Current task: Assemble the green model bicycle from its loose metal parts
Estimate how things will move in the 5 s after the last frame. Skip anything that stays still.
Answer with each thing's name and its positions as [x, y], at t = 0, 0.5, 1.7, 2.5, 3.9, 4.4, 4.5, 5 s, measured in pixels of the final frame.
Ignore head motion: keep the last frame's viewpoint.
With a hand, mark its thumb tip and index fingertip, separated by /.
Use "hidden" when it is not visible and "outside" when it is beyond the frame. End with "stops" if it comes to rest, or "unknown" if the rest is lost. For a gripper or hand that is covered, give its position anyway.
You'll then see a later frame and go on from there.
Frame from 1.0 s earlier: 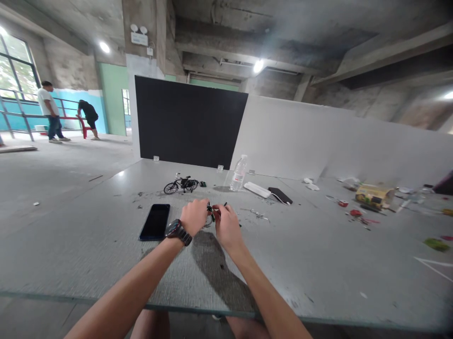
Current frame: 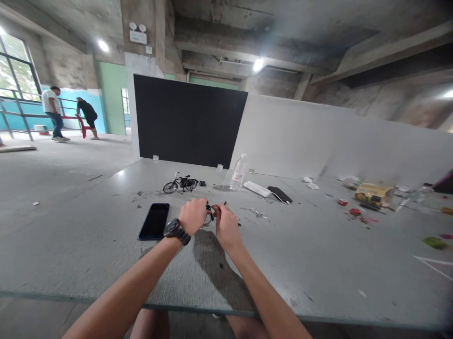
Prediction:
silver model handlebar: [256, 213] [256, 213] [256, 213] [256, 213] [256, 210] [255, 208] [255, 202] [248, 201]
left hand: [208, 210]/[207, 203] [207, 210]/[206, 205] [208, 210]/[206, 204] [207, 209]/[207, 205] [217, 213]/[210, 208] [214, 216]/[208, 214] stops
right hand: [216, 207]/[211, 209] [217, 208]/[210, 211] [214, 215]/[213, 213] [211, 212]/[214, 214] [258, 207]/[259, 210] [258, 210]/[258, 213] [256, 205]/[255, 207] [247, 200]/[246, 204]

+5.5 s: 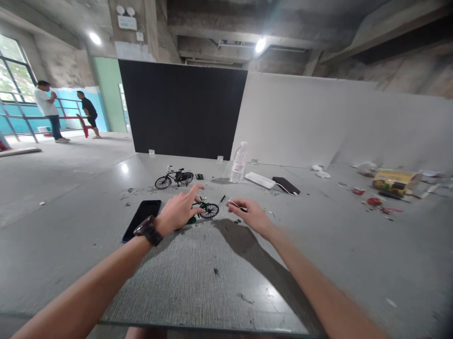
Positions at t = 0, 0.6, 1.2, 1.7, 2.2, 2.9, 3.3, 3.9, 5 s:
green model bicycle: [199, 210] [201, 215] [200, 212] [202, 215] [203, 216] [198, 215] [197, 215] [205, 214] [207, 215]
silver model handlebar: [230, 202] [212, 204] [207, 198] [212, 202] [210, 204] [207, 196] [207, 193] stops
left hand: [204, 209]/[204, 190] [210, 208]/[207, 212] [209, 206]/[206, 210] [210, 205]/[209, 212] [209, 207]/[207, 215] [205, 200]/[205, 206] [206, 198]/[205, 204] [209, 196]/[207, 203] [212, 196]/[208, 203]
right hand: [228, 205]/[228, 210] [211, 205]/[209, 204] [234, 218]/[235, 219] [219, 205]/[216, 202] [218, 210]/[211, 203] [239, 217]/[241, 216] [229, 205]/[228, 208] [214, 203]/[213, 200] [216, 201]/[215, 199]

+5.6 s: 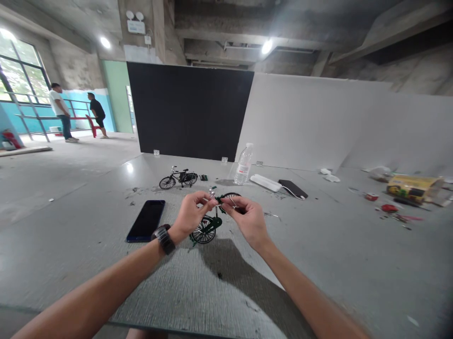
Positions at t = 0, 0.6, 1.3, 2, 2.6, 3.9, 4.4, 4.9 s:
green model bicycle: [214, 218] [218, 220] [198, 209] [198, 214] [204, 214] [185, 215] stops
silver model handlebar: [214, 195] [212, 198] [200, 191] [200, 193] [206, 197] hidden hidden hidden
thin silver metal part: [273, 215] [273, 215] [273, 215] [271, 213] [275, 204] [224, 211] stops
left hand: [218, 200]/[214, 206] [219, 203]/[215, 209] [208, 194]/[202, 201] [206, 205]/[202, 207] [207, 208]/[207, 211] [230, 218]/[228, 202] [226, 208]/[235, 207] [225, 208]/[231, 206]
right hand: [221, 203]/[221, 200] [222, 206]/[222, 206] [263, 189]/[265, 193] [275, 212]/[274, 215] [272, 206]/[273, 209] [224, 209]/[223, 211] [226, 209]/[229, 212] [227, 207]/[230, 214]

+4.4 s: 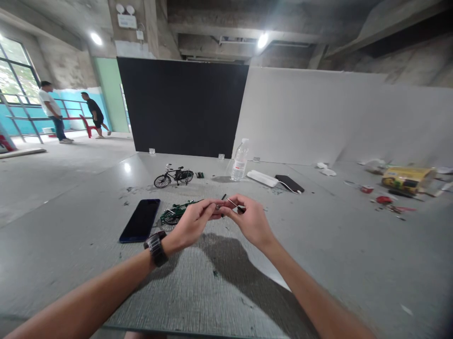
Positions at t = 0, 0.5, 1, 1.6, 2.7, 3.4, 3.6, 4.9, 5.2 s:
green model bicycle: [178, 213] [178, 213] [178, 213] [178, 213] [178, 213] [189, 210] [191, 210] [200, 206] [202, 207]
thin silver metal part: [220, 206] [220, 207] [218, 204] [219, 206] [219, 206] [222, 196] [222, 196] [199, 190] [197, 188]
left hand: [220, 204]/[229, 203] [219, 204]/[225, 203] [213, 200]/[214, 204] [218, 202]/[217, 208] [218, 208]/[219, 208] unknown
right hand: [221, 205]/[224, 208] [221, 204]/[225, 210] [223, 202]/[221, 202] [222, 206]/[224, 207] [222, 207]/[219, 205] [227, 198]/[224, 203] [227, 199]/[224, 202] [206, 192]/[204, 191] [206, 189]/[198, 187]

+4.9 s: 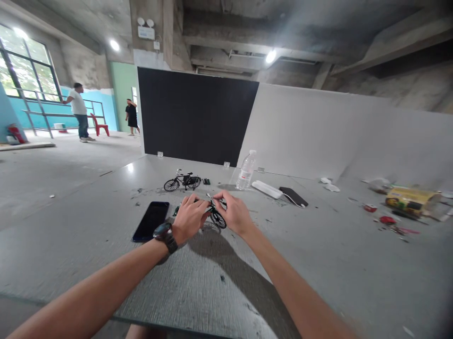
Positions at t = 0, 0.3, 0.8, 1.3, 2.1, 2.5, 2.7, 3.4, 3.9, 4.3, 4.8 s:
right hand: [216, 200]/[213, 199] [216, 197]/[209, 195] [217, 201]/[211, 199] [215, 205]/[208, 203] [215, 206]/[209, 205] [214, 209]/[209, 206] stops

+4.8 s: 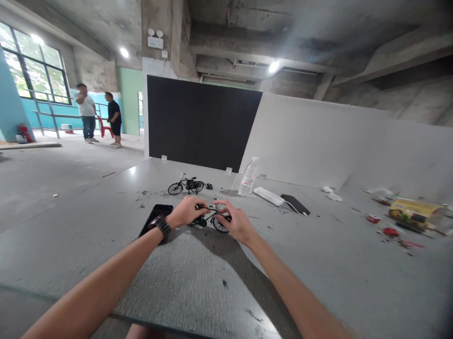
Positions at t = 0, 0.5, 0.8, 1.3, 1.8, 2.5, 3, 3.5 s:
green model bicycle: [210, 219] [209, 219] [210, 208] [209, 197] stops
silver model handlebar: [217, 207] [216, 207] [218, 198] [221, 189] [221, 188] [218, 189] stops
left hand: [211, 210]/[207, 215] [211, 209]/[207, 216] [211, 202]/[209, 197] [202, 198]/[201, 189] [202, 200]/[199, 191] [200, 203]/[198, 200] stops
right hand: [216, 214]/[214, 204] [215, 212]/[215, 205] [217, 202]/[217, 196] [220, 195]/[221, 188] [219, 192]/[220, 186] [220, 199]/[224, 191] [221, 201]/[227, 196] [221, 203]/[224, 198]

